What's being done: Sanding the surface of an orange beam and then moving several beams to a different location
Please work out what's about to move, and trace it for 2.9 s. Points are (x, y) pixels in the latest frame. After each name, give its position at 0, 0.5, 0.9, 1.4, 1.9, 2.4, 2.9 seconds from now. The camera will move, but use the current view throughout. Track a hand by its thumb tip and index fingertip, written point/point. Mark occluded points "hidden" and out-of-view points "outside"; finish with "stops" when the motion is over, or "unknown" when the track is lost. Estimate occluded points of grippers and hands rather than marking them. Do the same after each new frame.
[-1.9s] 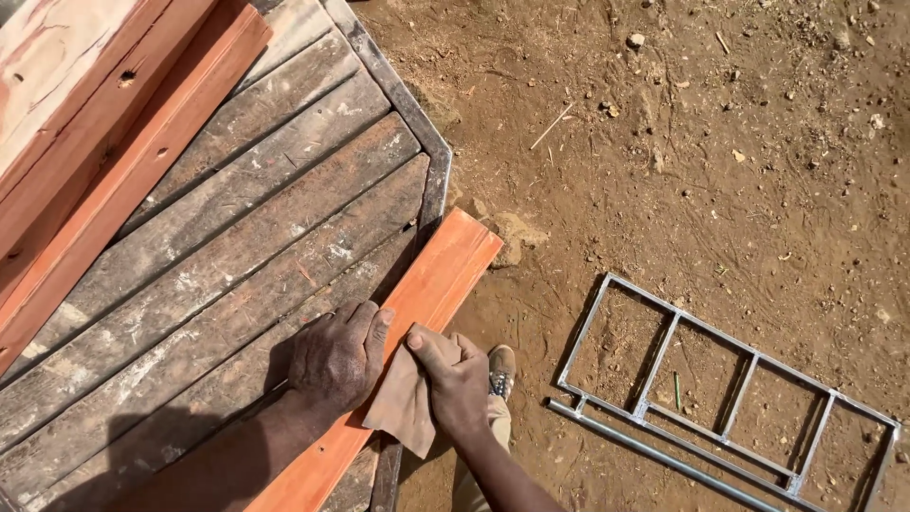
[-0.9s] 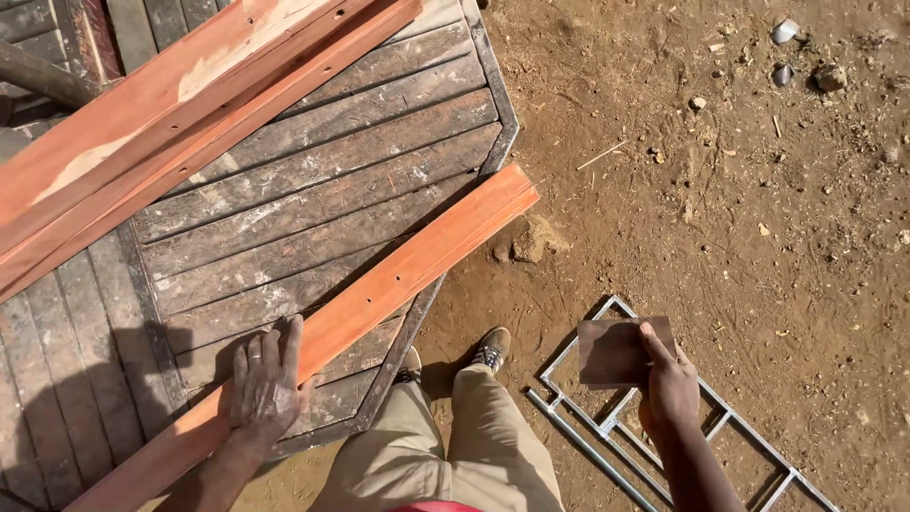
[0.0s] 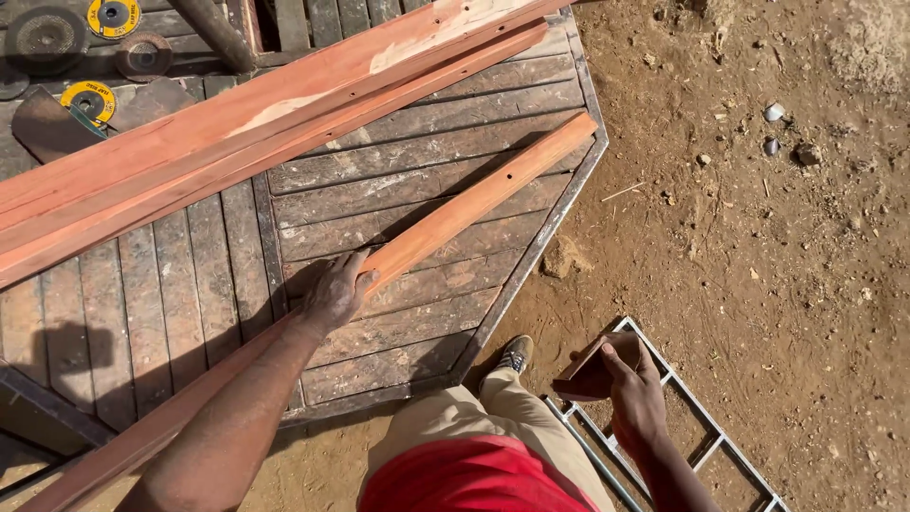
orange wooden beam: (316, 310) (301, 329) (287, 343) (277, 346) (292, 342) (263, 352) (263, 352)
brown sandpaper sheet: (594, 370) (605, 382) (558, 366) (542, 370) (559, 371) (483, 380) outside
left hand: (375, 272)/(368, 252) (287, 364)/(254, 318) (321, 340)/(291, 308) (305, 341)/(289, 308) (308, 345)/(287, 317) (422, 411)/(409, 365) outside
right hand: (609, 347)/(604, 342) (619, 352)/(624, 348) (579, 350)/(565, 332) (556, 344)/(555, 335) (553, 340)/(549, 331) (502, 370)/(495, 365) (458, 499)/(449, 481)

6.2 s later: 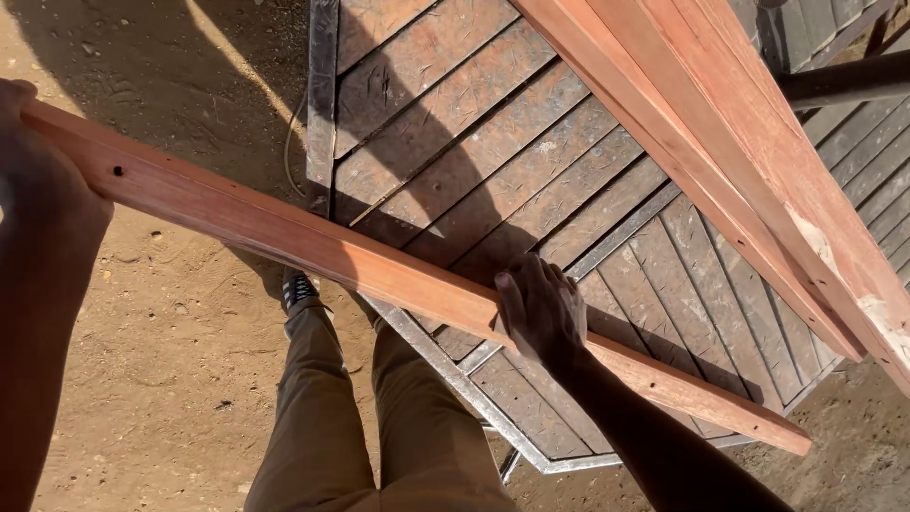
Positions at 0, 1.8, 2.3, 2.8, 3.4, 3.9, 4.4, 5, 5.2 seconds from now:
orange wooden beam: (448, 296) (357, 248) (274, 215) (175, 177) (150, 177) (326, 243) (286, 224) (271, 221) (280, 216)
brown sandpaper sheet: (509, 313) (396, 306) (1, 181) outside (6, 236) outside outside outside outside
left hand: (25, 86)/(20, 106) outside unknown
right hand: (506, 276)/(513, 280) (381, 263)/(398, 258) outside/(13, 114) outside outside/(6, 157) outside outside outside outside

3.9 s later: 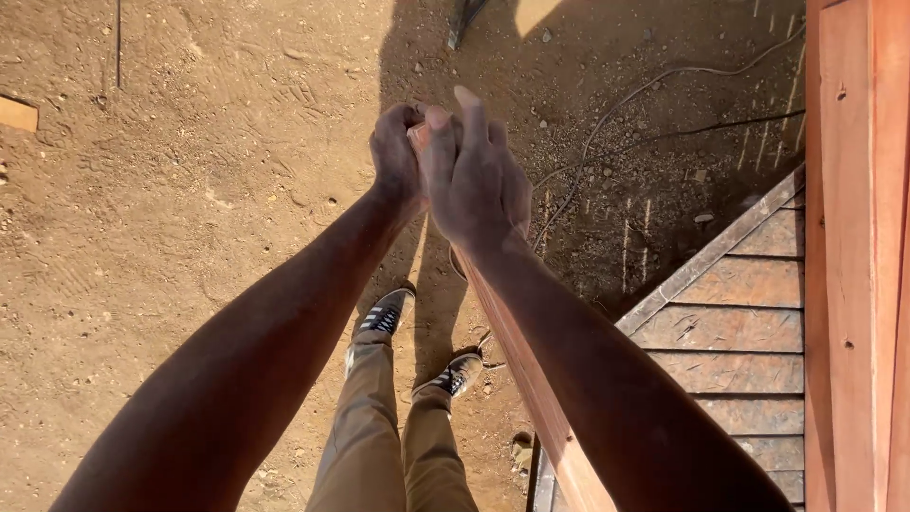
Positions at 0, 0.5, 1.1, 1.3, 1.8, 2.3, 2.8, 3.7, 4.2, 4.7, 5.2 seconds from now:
orange wooden beam: (519, 356) (512, 324) (506, 316) (513, 318) (512, 327) (527, 378) (547, 402) (618, 494) outside (761, 446) (761, 446)
brown sandpaper sheet: (444, 178) (427, 144) (482, 293) (469, 231) (460, 202) (461, 247) (510, 425) outside outside outside outside
left hand: (425, 117)/(442, 117) (429, 124)/(443, 128) (417, 132)/(435, 137) (421, 135)/(436, 136) (412, 130)/(428, 146) (413, 151)/(416, 157) (422, 135)/(414, 146) (536, 229)/(486, 232) (675, 472)/(621, 427) (754, 439)/(777, 389) outside/(625, 492)
right hand: (435, 119)/(459, 95) (431, 72)/(439, 77) (490, 243)/(482, 228) (474, 176)/(470, 209) (460, 133)/(459, 99) (464, 211)/(482, 163) outside outside outside outside outside

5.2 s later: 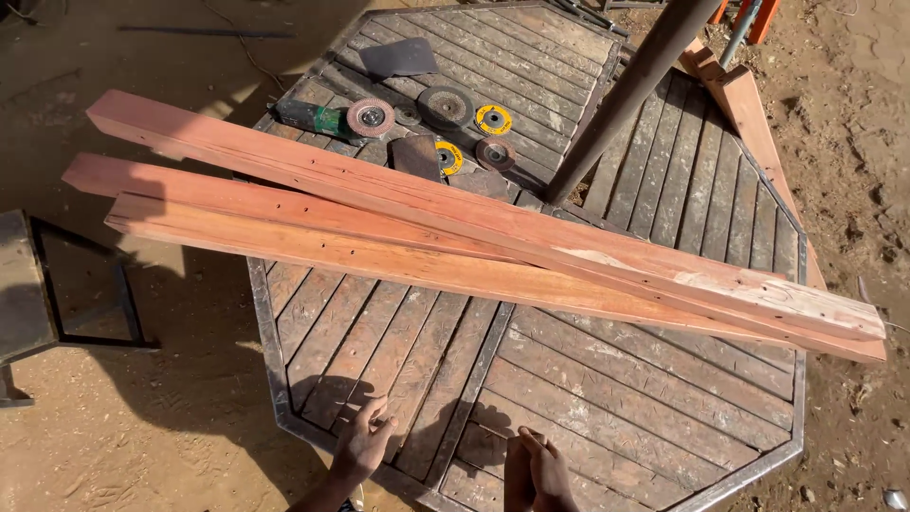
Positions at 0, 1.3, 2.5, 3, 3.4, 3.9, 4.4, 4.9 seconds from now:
brown sandpaper sheet: (518, 472) (485, 461) (490, 379) (471, 157) (433, 173) stops
orange beam with pale patch: (476, 220) (476, 220) (476, 220) (476, 220) (476, 220) (438, 235) (370, 278) (87, 383)
left hand: (392, 420)/(386, 400) (306, 462)/(305, 451) (305, 475)/(316, 472) (286, 423)/(293, 422) (261, 313)/(265, 310) (248, 136)/(269, 169) (135, 203)/(160, 208) (106, 386)/(141, 387)
right hand: (521, 431)/(519, 428) (498, 445)/(510, 453) (515, 377)/(518, 356) (475, 147)/(490, 138) (462, 158)/(478, 154) (481, 245)/(494, 208) (423, 300)/(436, 261) (276, 315)/(285, 308)

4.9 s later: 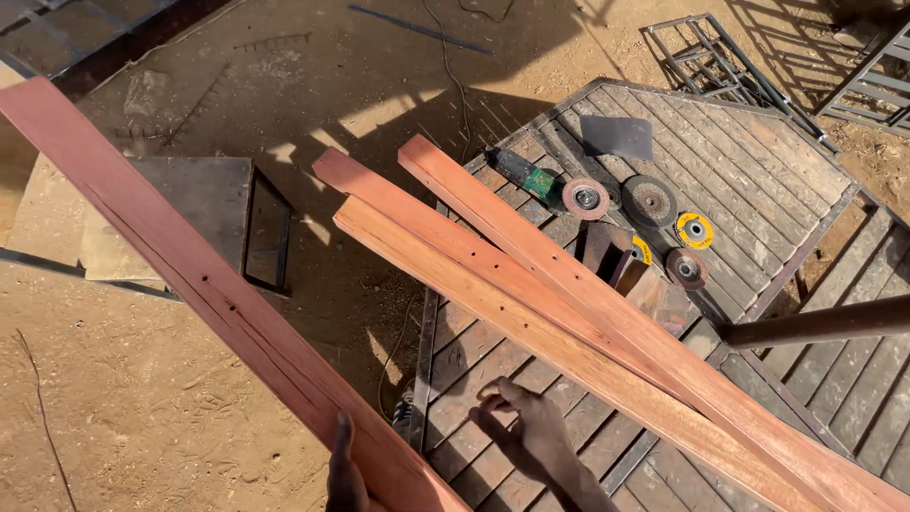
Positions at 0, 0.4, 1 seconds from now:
orange beam with pale patch: (291, 370) (201, 362) (236, 239)
orange wooden beam: (640, 330) (605, 312) (258, 170)
left hand: (349, 423)/(355, 417) (245, 401)/(309, 375) (201, 241)/(250, 255)
right hand: (486, 403)/(491, 394) (628, 363)/(669, 335) (332, 279)/(355, 270)

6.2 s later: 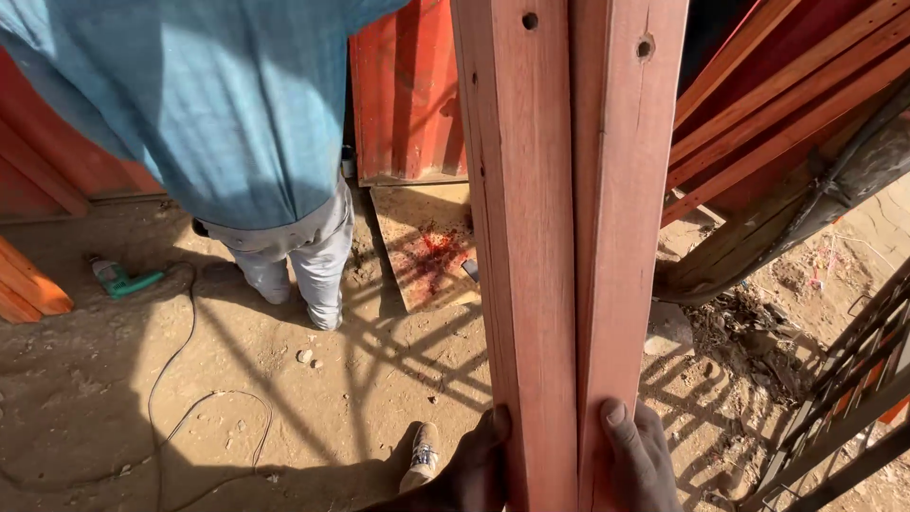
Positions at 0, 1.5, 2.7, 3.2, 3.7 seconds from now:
orange wooden beam: (623, 256) outside outside outside outside
right hand: (613, 404)/(597, 421) outside outside (461, 150)/(471, 158) (492, 235)/(500, 254)

